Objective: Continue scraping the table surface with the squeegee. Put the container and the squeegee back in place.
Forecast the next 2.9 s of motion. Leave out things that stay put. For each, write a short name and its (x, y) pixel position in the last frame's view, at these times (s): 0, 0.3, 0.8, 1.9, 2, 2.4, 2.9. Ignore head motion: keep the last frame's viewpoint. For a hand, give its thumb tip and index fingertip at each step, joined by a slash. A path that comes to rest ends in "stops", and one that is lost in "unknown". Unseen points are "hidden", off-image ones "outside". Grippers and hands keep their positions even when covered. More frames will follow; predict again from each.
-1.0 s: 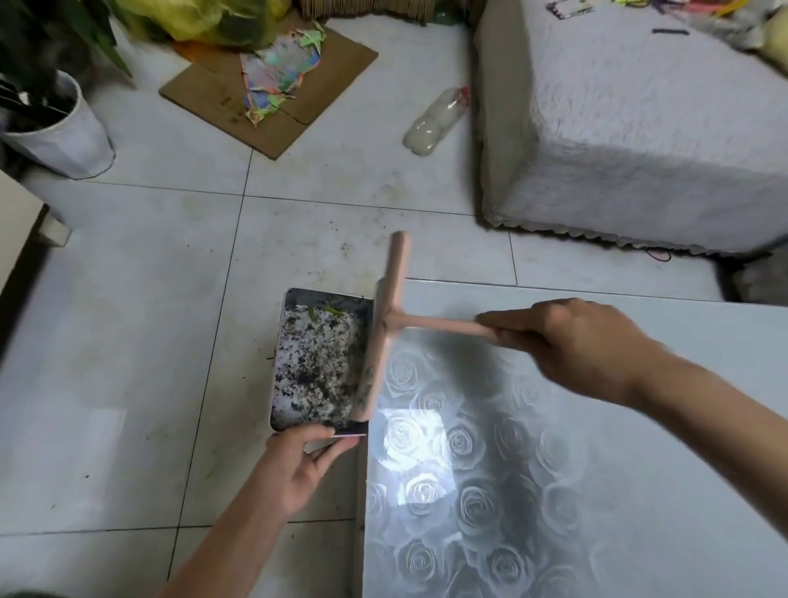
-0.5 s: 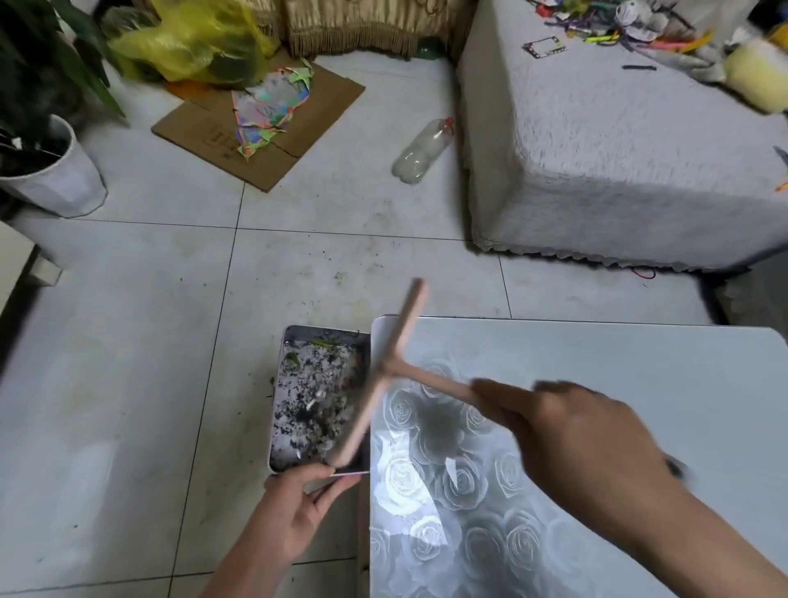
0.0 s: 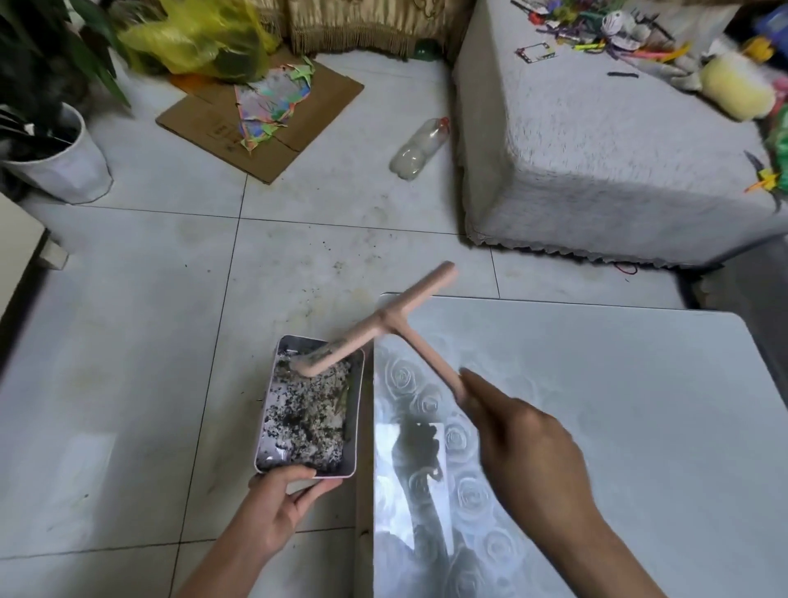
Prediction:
pink squeegee: (393, 319) (412, 440) hidden hidden hidden hidden outside
purple rectangular container with debris: (310, 407) (272, 451) outside outside outside hidden hidden
left hand: (316, 479)/(316, 455) (269, 551)/(268, 531) outside unknown
right hand: (470, 396)/(456, 368) (510, 552)/(491, 505) unknown

